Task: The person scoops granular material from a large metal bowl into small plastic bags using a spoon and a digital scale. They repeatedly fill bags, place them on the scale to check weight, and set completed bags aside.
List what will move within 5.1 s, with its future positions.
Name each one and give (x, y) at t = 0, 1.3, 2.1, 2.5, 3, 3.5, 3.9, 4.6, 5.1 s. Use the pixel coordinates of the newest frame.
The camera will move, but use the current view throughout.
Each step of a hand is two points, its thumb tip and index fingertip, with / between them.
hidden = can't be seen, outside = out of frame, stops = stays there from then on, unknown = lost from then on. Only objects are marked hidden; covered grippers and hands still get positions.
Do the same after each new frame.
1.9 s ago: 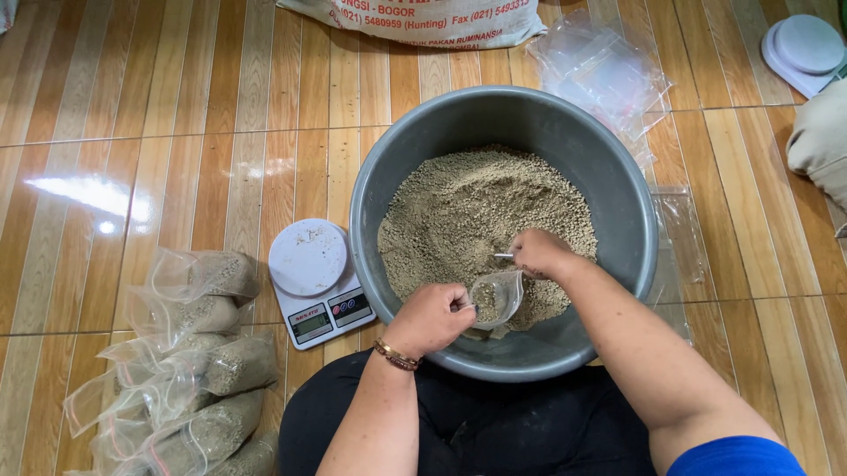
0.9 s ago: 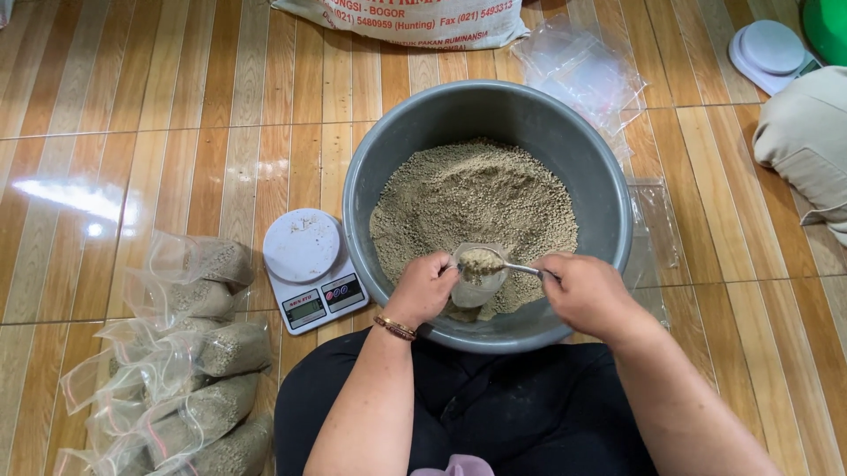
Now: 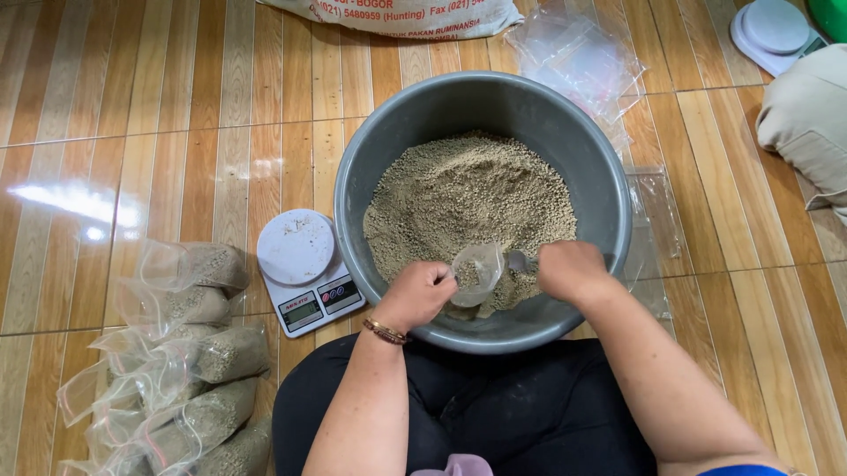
metal spoon: (532, 264) (520, 238) (560, 274) (580, 280) (648, 337) outside outside hidden (600, 402)
small clear plastic bag of feed: (475, 274) (475, 280) (462, 277) (461, 290) stops
left hand: (455, 286)/(443, 300) (454, 282)/(441, 296) (430, 276)/(433, 293) (411, 361)/(422, 375) outside outside outside outside outside
right hand: (545, 269)/(549, 274) (567, 255)/(551, 243) (591, 308)/(581, 299) (596, 315)/(588, 304) (652, 374)/(654, 367) outside outside unknown

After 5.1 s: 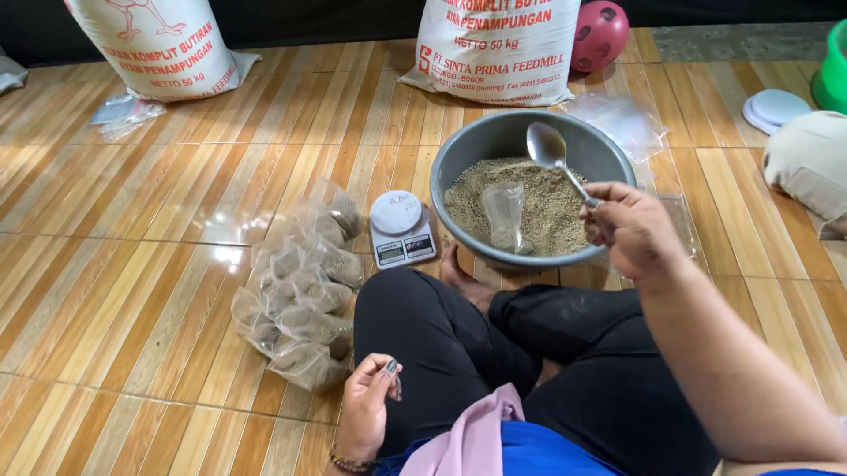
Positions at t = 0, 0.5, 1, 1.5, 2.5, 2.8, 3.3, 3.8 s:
metal spoon: (569, 175) (550, 219) (553, 239) (568, 222) (560, 230) (552, 256) (553, 256) (587, 221)
small clear plastic bag of feed: (506, 219) (506, 219) (506, 219) (506, 219) (514, 215) (503, 223) (504, 237) (530, 225)
left hand: (392, 365)/(400, 370) (483, 264)/(482, 256) (517, 265)/(505, 259) (508, 243)/(507, 241) (500, 217)/(502, 214) (495, 230)/(498, 229) (490, 235)/(489, 239) (520, 229)/(529, 216)
right hand: (593, 211)/(582, 195) (568, 237)/(560, 232) (569, 250)/(567, 249) (592, 236)/(582, 239) (575, 225)/(568, 235) (562, 251)/(562, 258) (577, 251)/(564, 261) (618, 214)/(607, 218)

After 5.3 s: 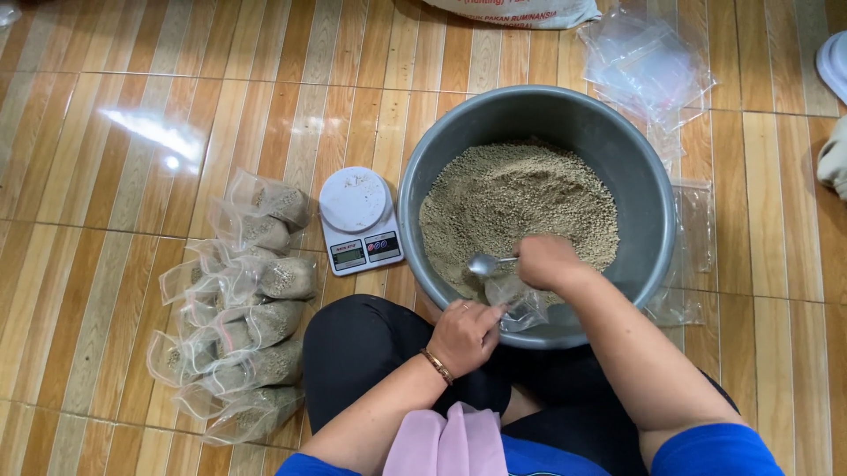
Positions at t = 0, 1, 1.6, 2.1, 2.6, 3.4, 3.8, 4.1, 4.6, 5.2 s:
metal spoon: (503, 260) (502, 240) (558, 294) (546, 300) (551, 311) (567, 290) (539, 280) (524, 255) (461, 232) (471, 256)
left hand: (496, 323)/(505, 309) (504, 316)/(500, 310) (495, 290)/(486, 275) (489, 287)/(489, 289) (497, 297)/(493, 295) (524, 334)/(520, 336) (502, 334)/(503, 325) (407, 287)/(418, 275) (399, 268)/(412, 271) (398, 268)/(411, 271)
right hand: (525, 259)/(520, 263) (531, 256)/(519, 246) (591, 315)/(580, 302) (575, 318)/(566, 311) (577, 327)/(571, 323) (592, 323)/(575, 309) (553, 306)/(555, 303) (555, 269)/(544, 252) (484, 245)/(473, 230) (499, 264)/(483, 260)

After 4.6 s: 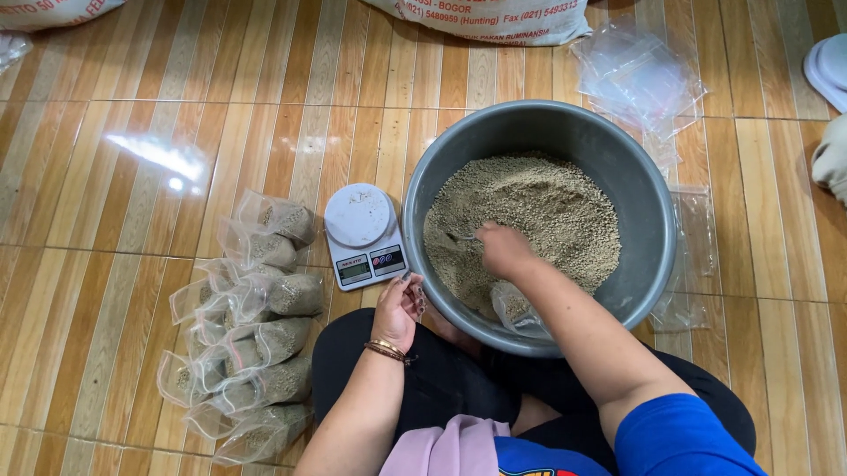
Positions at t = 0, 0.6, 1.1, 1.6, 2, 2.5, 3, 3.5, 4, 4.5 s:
metal spoon: (467, 239) (478, 262) (548, 279) (562, 311) (561, 309) (532, 258) (485, 268) (501, 259) (565, 289) (560, 317)
right hand: (491, 252)/(479, 237) (507, 269)/(491, 266) (588, 293)/(573, 280) (602, 325)/(589, 313) (593, 333)/(584, 321) (560, 265)/(553, 261) (498, 274)/(493, 275) (532, 273)/(523, 266) (609, 305)/(597, 295) (594, 333)/(586, 321)

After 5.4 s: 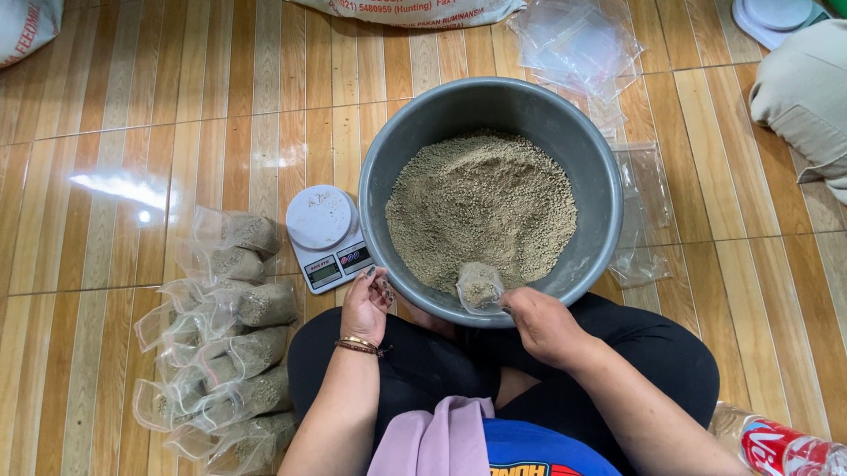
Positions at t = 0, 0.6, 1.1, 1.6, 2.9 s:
metal spoon: (500, 303) (516, 281) (487, 215) (447, 229) (528, 279)
right hand: (510, 309)/(502, 307) (553, 274)/(544, 269) (514, 191)/(506, 190) (465, 209)/(459, 212) (578, 259)/(570, 253)

